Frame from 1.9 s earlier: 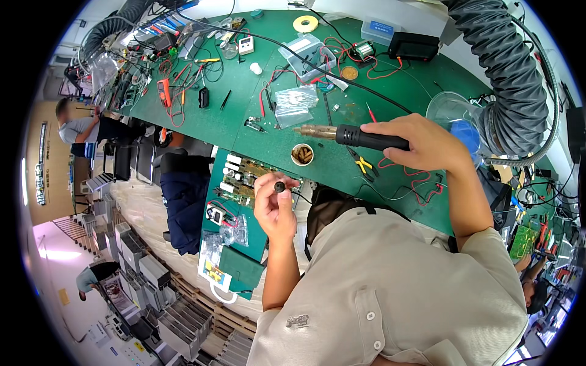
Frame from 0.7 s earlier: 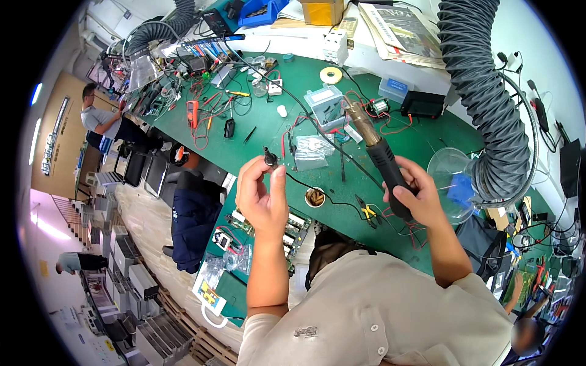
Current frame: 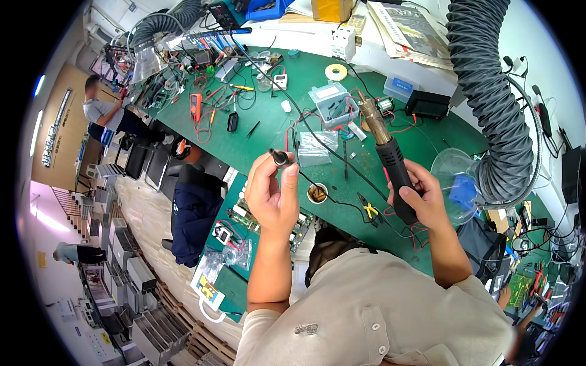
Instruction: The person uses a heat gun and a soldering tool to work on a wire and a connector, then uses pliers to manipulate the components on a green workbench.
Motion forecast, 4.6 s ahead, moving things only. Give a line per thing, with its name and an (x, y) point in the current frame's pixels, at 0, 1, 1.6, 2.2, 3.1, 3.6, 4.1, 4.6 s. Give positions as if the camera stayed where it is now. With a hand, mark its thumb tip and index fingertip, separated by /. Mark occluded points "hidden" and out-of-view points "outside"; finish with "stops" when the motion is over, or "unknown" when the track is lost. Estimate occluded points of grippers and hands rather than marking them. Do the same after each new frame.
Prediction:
black heat gun with metal nozzle: (389, 156) (365, 188) (365, 188) (364, 187) (365, 186) (366, 185) (367, 185) (377, 166)
left hand: (291, 165)/(287, 157) (275, 178)/(276, 168) (274, 179)/(273, 169) (275, 179)/(274, 169) (278, 180)/(274, 170) (279, 180)/(276, 171) (279, 181)/(271, 172) (297, 180)/(284, 171)
right hand: (401, 190)/(397, 160) (398, 220)/(393, 183) (398, 221)/(392, 182) (397, 221)/(390, 182) (398, 219)/(392, 180) (399, 219)/(393, 180) (400, 219)/(394, 179) (401, 204)/(399, 167)

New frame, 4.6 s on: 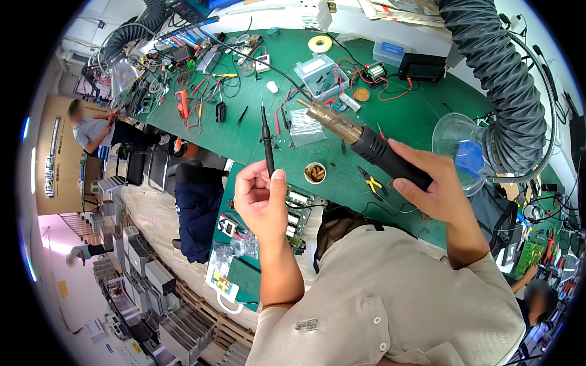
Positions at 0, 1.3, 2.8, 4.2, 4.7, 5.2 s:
black heat gun with metal nozzle: (368, 144) (369, 141) (375, 136) (366, 138) (294, 95) (170, 9)
black test probe with lead: (266, 139) (256, 146) (268, 156) (285, 163) stops
left hand: (281, 171)/(266, 163) (276, 181)/(259, 174) (281, 175)/(276, 172) (291, 177)/(290, 177) (304, 165)/(290, 137) (182, 36)/(170, 31)
right hand: (399, 184)/(393, 143) (396, 178)/(390, 140) (399, 174)/(397, 137) (367, 170)/(370, 146) (289, 130)/(293, 108) (318, 179)/(317, 169)

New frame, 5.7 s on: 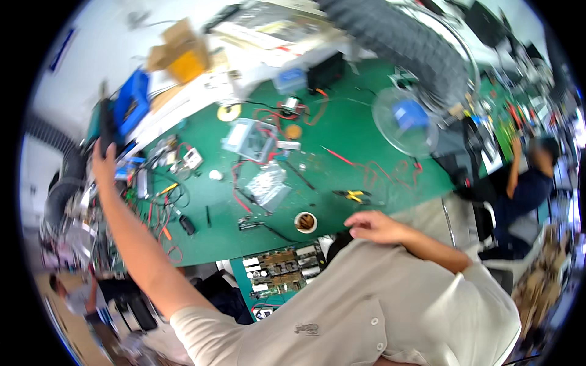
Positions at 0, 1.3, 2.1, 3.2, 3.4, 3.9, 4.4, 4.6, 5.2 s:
red test probe with lead: (340, 157) (352, 155) (354, 161) (371, 180) (373, 176) (346, 168) (309, 213) (313, 218) (326, 219)
short black heat-shrink tube: hidden hidden hidden hidden hidden (287, 191) (285, 220) (286, 220) (311, 222)
left hand: (110, 144)/(99, 137) (373, 255)/(368, 249) (317, 231)/(318, 227) (270, 133)/(268, 135) (266, 133)/(263, 134) (284, 192)/(284, 188) (280, 223)/(282, 215) (281, 224)/(283, 216) (306, 224)/(308, 216)
right hand: (352, 234)/(348, 226) (355, 168)/(356, 158) (357, 165)/(359, 162) (386, 201)/(384, 195) (387, 197)/(385, 191) (360, 191)/(356, 183) (338, 214)/(330, 207) (339, 218)/(330, 210) (343, 219)/(335, 214)

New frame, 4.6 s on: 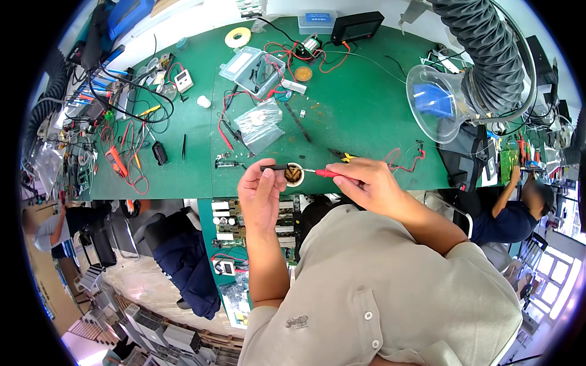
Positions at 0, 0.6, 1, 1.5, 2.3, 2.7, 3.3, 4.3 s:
red test probe with lead: (333, 175) (336, 180) (338, 181) (328, 185) (327, 188) (323, 195) stops
short black heat-shrink tube: (274, 167) (305, 176) (309, 174) (314, 175) (313, 179) (314, 188) (314, 186) (309, 185)
left hand: (268, 172)/(272, 162) (298, 177)/(303, 169) (302, 173)/(309, 170) (299, 162)/(314, 167) (298, 166)/(314, 179) (297, 167)/(310, 187) (300, 174)/(314, 191) (292, 173)/(310, 188)
right hand: (339, 180)/(332, 168) (344, 183)/(337, 174) (345, 184)/(340, 182) (335, 188)/(329, 201) (332, 192)/(331, 205) (328, 200)/(323, 210) (328, 198)/(326, 209) (326, 194)/(327, 200)

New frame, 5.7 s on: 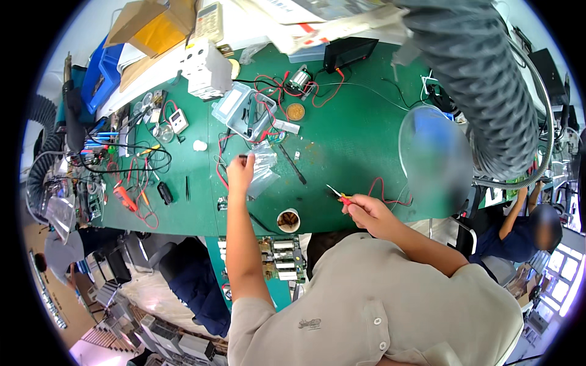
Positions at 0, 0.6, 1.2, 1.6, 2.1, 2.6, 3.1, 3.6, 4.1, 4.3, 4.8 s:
red test probe with lead: (347, 201) (337, 192) (339, 189) (347, 193) (346, 200) (354, 199) (359, 201) (356, 200) (355, 199) (356, 199) (350, 197)
left hand: (253, 153)/(248, 161) (266, 110)/(267, 104) (277, 109)/(272, 105) (267, 104)/(263, 103) (234, 118)/(233, 114) (244, 115)/(244, 115) (244, 122)/(243, 119) (247, 125)/(246, 123) (247, 123)/(246, 122) stops
right hand: (351, 208)/(345, 214) (338, 197)/(334, 202) (339, 195)/(335, 201) (349, 198)/(343, 204) (348, 204)/(343, 210) (356, 205)/(349, 210) (360, 207)/(354, 212) (357, 206)/(351, 211) (356, 205)/(351, 209) (358, 204)/(352, 209) (352, 203)/(347, 208)

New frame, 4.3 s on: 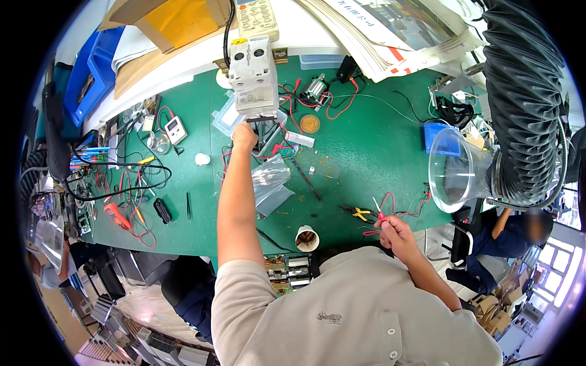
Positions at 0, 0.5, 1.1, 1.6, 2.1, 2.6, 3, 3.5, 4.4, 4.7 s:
red test probe with lead: (382, 218) (376, 217) (383, 217) (380, 221) (394, 265) (410, 275) (418, 278) (414, 279) (386, 245) (358, 233)
long black heat-shrink tube: hidden hidden hidden (249, 148) (336, 240) (375, 266) (385, 272) (389, 272) (358, 226) (327, 217)
left hand: (250, 134)/(249, 131) (250, 131)/(251, 128) (260, 122)/(252, 121) (248, 151)/(249, 144) (336, 243)/(337, 233) (379, 269)/(375, 261) (391, 272)/(386, 269) (396, 273)/(390, 272) (372, 236)/(373, 240) (343, 223)/(345, 229)
right hand: (385, 223)/(378, 228) (379, 222)/(373, 227) (385, 223)/(378, 227) (383, 228)/(375, 231) (398, 271)/(384, 266) (413, 282)/(403, 275) (419, 283)/(413, 278) (420, 281)/(407, 289) (389, 250)/(377, 252) (362, 238)/(353, 237)

